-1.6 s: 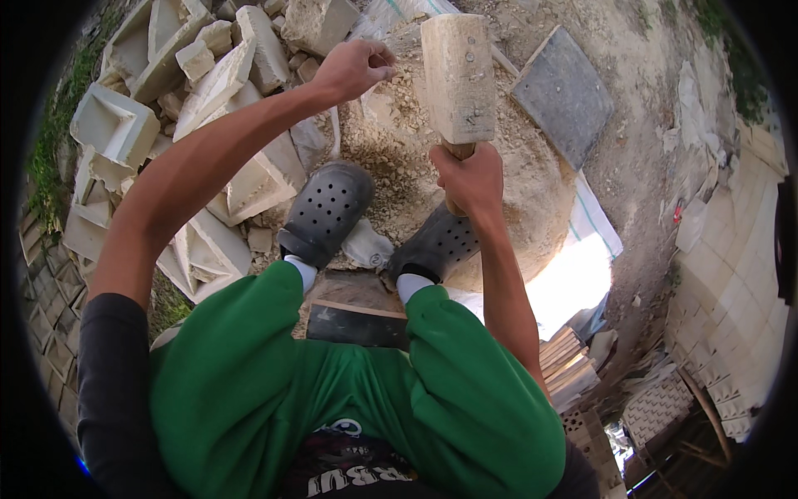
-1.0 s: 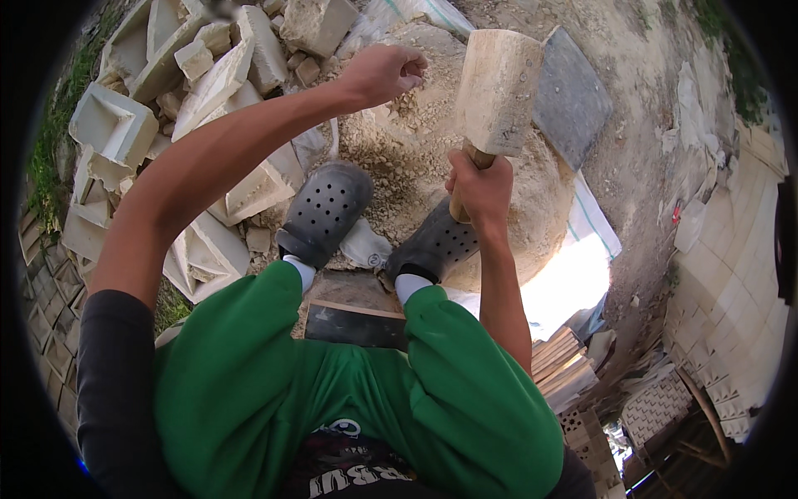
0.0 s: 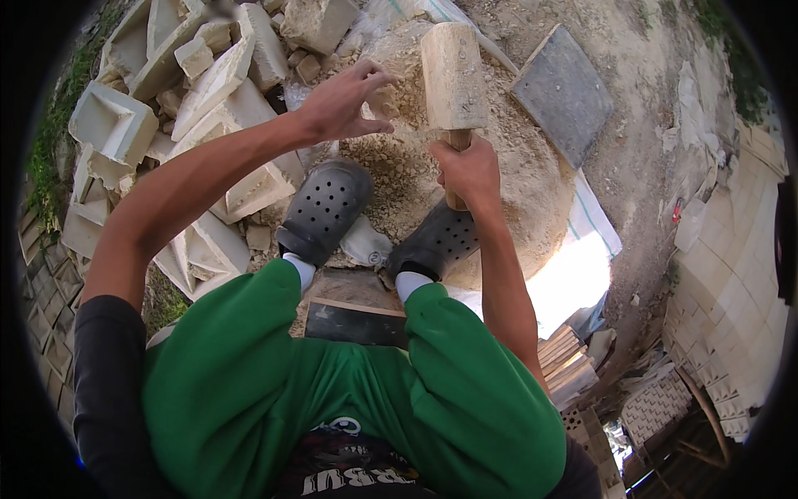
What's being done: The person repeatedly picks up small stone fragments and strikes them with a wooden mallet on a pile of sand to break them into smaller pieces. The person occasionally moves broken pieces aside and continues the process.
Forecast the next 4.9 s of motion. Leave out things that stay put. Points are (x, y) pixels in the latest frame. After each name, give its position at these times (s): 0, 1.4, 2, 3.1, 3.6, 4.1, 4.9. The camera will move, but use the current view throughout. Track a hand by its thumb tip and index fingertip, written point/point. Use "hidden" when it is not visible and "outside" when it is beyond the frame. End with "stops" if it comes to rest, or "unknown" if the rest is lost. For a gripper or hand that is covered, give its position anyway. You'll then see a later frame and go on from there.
wooden mallet: (454, 90) (428, 98) (438, 88) (490, 123) (488, 118) (476, 106) (446, 106)
beige stone chunk: (382, 104) (386, 85) (378, 89) hidden hidden hidden hidden
left hand: (387, 124)/(392, 81) (389, 105)/(382, 61) (384, 106)/(381, 64) (382, 158)/(394, 144) (389, 150)/(393, 145) (395, 108)/(408, 55) (385, 125)/(407, 101)
right hand: (435, 146)/(443, 148) (419, 154)/(425, 148) (422, 149)/(434, 147) (458, 163)/(456, 172) (458, 159)/(452, 169) (443, 161)/(449, 162) (422, 158)/(429, 164)

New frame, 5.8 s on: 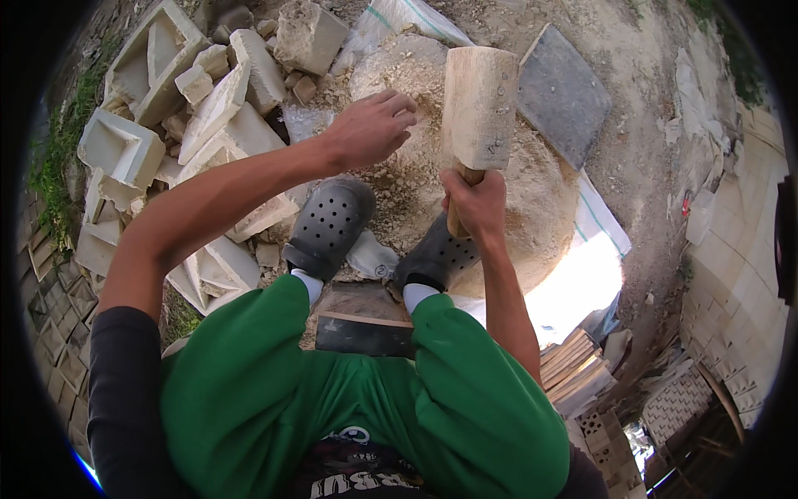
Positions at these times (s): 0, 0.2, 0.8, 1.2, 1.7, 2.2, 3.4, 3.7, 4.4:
wooden mallet: (478, 120) (474, 109) (436, 117) (422, 112) (424, 110) (480, 124) (439, 98) (433, 99) (440, 91)
left hand: (403, 142)/(416, 117) (389, 113)/(394, 78) (389, 122)/(377, 78) (383, 109)/(374, 86) (380, 110)/(365, 91) (399, 102)/(397, 75) (383, 102)/(377, 91) (377, 96)/(372, 88) (378, 95)/(370, 86)
right hand: (446, 172)/(451, 178) (432, 159)/(438, 161) (419, 165)/(427, 167) (403, 169)/(413, 166) (413, 160)/(422, 158) (451, 177)/(458, 181) (428, 162)/(440, 157) (419, 152)/(433, 143) (432, 157)/(440, 152)

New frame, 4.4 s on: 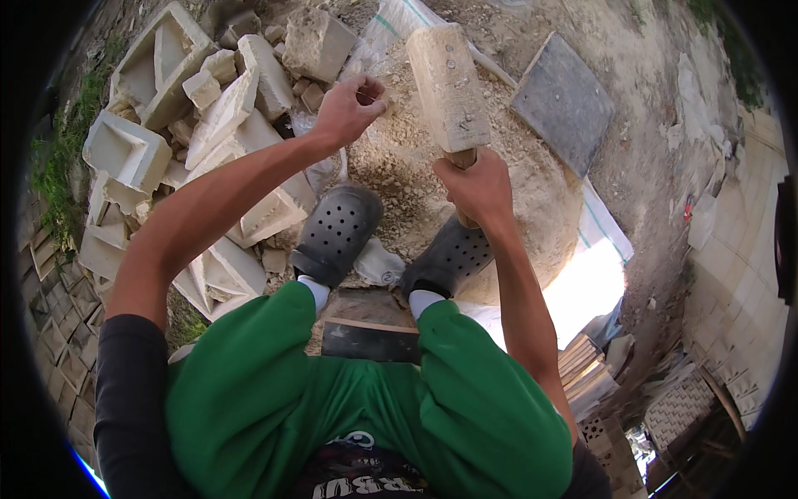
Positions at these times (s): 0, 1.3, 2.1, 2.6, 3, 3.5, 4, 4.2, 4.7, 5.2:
wooden mallet: (449, 100) (448, 112) (441, 114) (455, 101) (431, 110) (469, 108) (481, 99) (446, 125) (434, 126) (501, 143)
small pale stone fragment: (380, 100) (391, 95) (364, 114) (363, 123) (367, 118) (380, 115) (397, 115) (392, 116) (381, 117) (397, 109)
left hand: (387, 103)/(379, 93) (391, 103)/(383, 91) (362, 119)/(351, 116) (359, 128)/(350, 125) (362, 122)/(353, 120) (376, 118)/(367, 116) (396, 118)/(384, 115) (389, 118)/(380, 117) (382, 114)/(374, 108) (394, 114)/(384, 112)
right hand: (440, 165)/(448, 160) (441, 168)/(449, 167) (415, 180)/(425, 159) (406, 176)/(420, 155) (424, 173)/(438, 166) (445, 174)/(457, 176) (446, 167)/(455, 170) (420, 181)/(428, 171) (424, 184)/(434, 181) (467, 184)/(472, 192)

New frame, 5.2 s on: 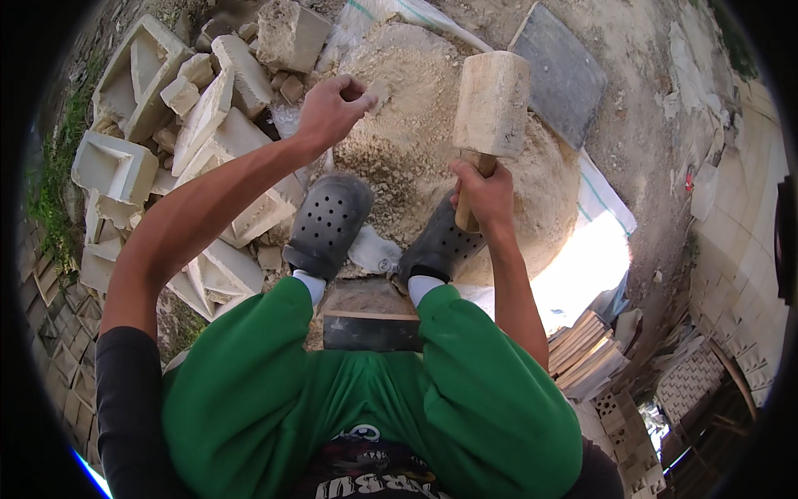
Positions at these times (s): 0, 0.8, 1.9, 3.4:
wooden mallet: (489, 119) (485, 113) (461, 107) (424, 106)
small pale stone fragment: (378, 94) (409, 87) (399, 96) (389, 98)
left hand: (375, 99)/(364, 98) (404, 86)/(397, 78) (391, 93)/(387, 81) (389, 100)/(375, 104)
right hand: (456, 164)/(462, 172) (447, 164)/(454, 171) (425, 155)/(428, 158) (416, 160)/(425, 162)

